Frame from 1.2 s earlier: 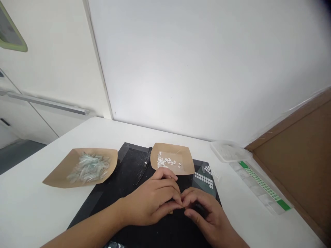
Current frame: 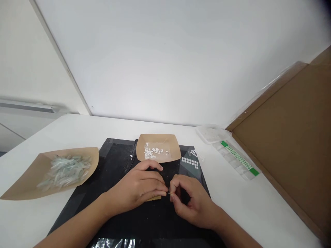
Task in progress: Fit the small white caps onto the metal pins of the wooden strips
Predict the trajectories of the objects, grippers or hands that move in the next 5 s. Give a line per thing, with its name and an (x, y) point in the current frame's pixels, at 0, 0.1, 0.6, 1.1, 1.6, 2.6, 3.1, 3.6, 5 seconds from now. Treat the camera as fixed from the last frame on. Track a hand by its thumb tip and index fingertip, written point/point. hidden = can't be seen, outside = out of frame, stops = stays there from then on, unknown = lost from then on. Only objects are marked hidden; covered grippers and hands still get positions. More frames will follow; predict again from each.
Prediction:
small white cap: (170, 194) (169, 192) (170, 190) (170, 188) (168, 189) (168, 188) (169, 184) stops
tiny metal pin: hidden hidden (151, 195) hidden hidden (156, 186) (166, 183) stops
left hand: (164, 193)/(169, 191) (162, 193)/(166, 189) (149, 205)/(150, 198) (148, 193)/(149, 197) (151, 191)/(148, 196) (152, 187)/(154, 188) (163, 185)/(165, 185) (164, 186)/(169, 186) (162, 185)/(166, 187)
right hand: (172, 197)/(174, 199) (173, 196)/(175, 198) (176, 192)/(175, 193) (176, 193)/(175, 192) (174, 196)/(172, 193) (172, 192)/(170, 191) (174, 186)/(173, 189) stops

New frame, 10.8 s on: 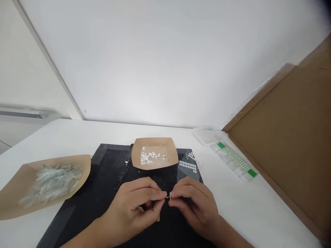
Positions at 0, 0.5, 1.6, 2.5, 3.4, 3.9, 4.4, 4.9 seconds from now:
left hand: (161, 200)/(169, 198) (162, 203)/(169, 204) (166, 201)/(164, 205) (164, 200)/(170, 202) (164, 204)/(167, 200) (162, 197)/(167, 199) (158, 194)/(163, 195) (161, 193)/(162, 197)
right hand: (172, 199)/(171, 196) (171, 205)/(171, 202) (168, 197)/(166, 195) (168, 197)/(167, 198) (169, 201)/(170, 199) (170, 200)/(170, 198) (165, 201)/(168, 200) (165, 206)/(165, 202)

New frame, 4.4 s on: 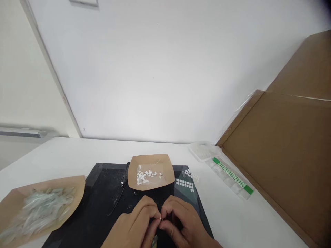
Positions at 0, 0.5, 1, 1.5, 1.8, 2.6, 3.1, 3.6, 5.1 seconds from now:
small white cap: (161, 219) (163, 221) (162, 219) (165, 222) (164, 222) (163, 222) (163, 222) (163, 217) (162, 229)
left hand: (153, 218)/(159, 219) (157, 215)/(158, 221) (157, 216)/(161, 217) (155, 217)/(163, 213) (154, 216)/(161, 214) (156, 217)/(160, 219) (157, 219)/(159, 224) (159, 216)/(163, 223) (158, 227)/(163, 228)
right hand: (161, 226)/(164, 224) (160, 231)/(161, 226) (160, 223)/(164, 226) (161, 228)/(165, 231) (161, 228)/(165, 230) (160, 225)/(163, 232) (162, 224)/(162, 241) (165, 216)/(162, 233) (164, 231)/(167, 246)

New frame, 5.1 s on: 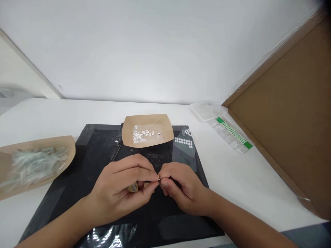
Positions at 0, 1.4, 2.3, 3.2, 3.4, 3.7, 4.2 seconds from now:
small white cap: (159, 180) hidden (166, 193) (161, 185) (162, 179) stops
left hand: (154, 179)/(160, 180) (146, 191)/(165, 184) unknown
right hand: (162, 182)/(164, 192) (163, 178)/(168, 194) (166, 188)/(175, 205) (161, 176)/(167, 197) (163, 172)/(168, 193) (162, 173)/(167, 195) (162, 179)/(166, 196)

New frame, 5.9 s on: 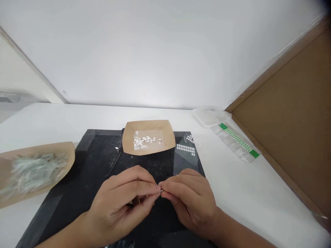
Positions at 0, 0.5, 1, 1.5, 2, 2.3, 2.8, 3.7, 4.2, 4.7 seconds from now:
small white cap: (161, 190) (159, 194) (160, 192) (164, 199) (166, 205) (167, 209) (161, 202) (160, 197) (156, 192) (158, 189)
left hand: (155, 190)/(163, 191) (147, 193)/(160, 192) (152, 192)/(162, 191) (150, 199)/(160, 197) (153, 201)/(160, 210) (153, 210)/(163, 212) (151, 197)/(161, 204) (151, 190)/(159, 197) (150, 188)/(155, 193) (153, 189)/(156, 191)
right hand: (165, 192)/(160, 189) (161, 195)/(160, 204) (160, 193)/(162, 202) (157, 202)/(160, 210) (160, 211)/(164, 207) (166, 213)/(164, 207) (159, 205)/(166, 201) (158, 194)/(163, 199) (158, 190)/(160, 198) (159, 187)/(162, 195)

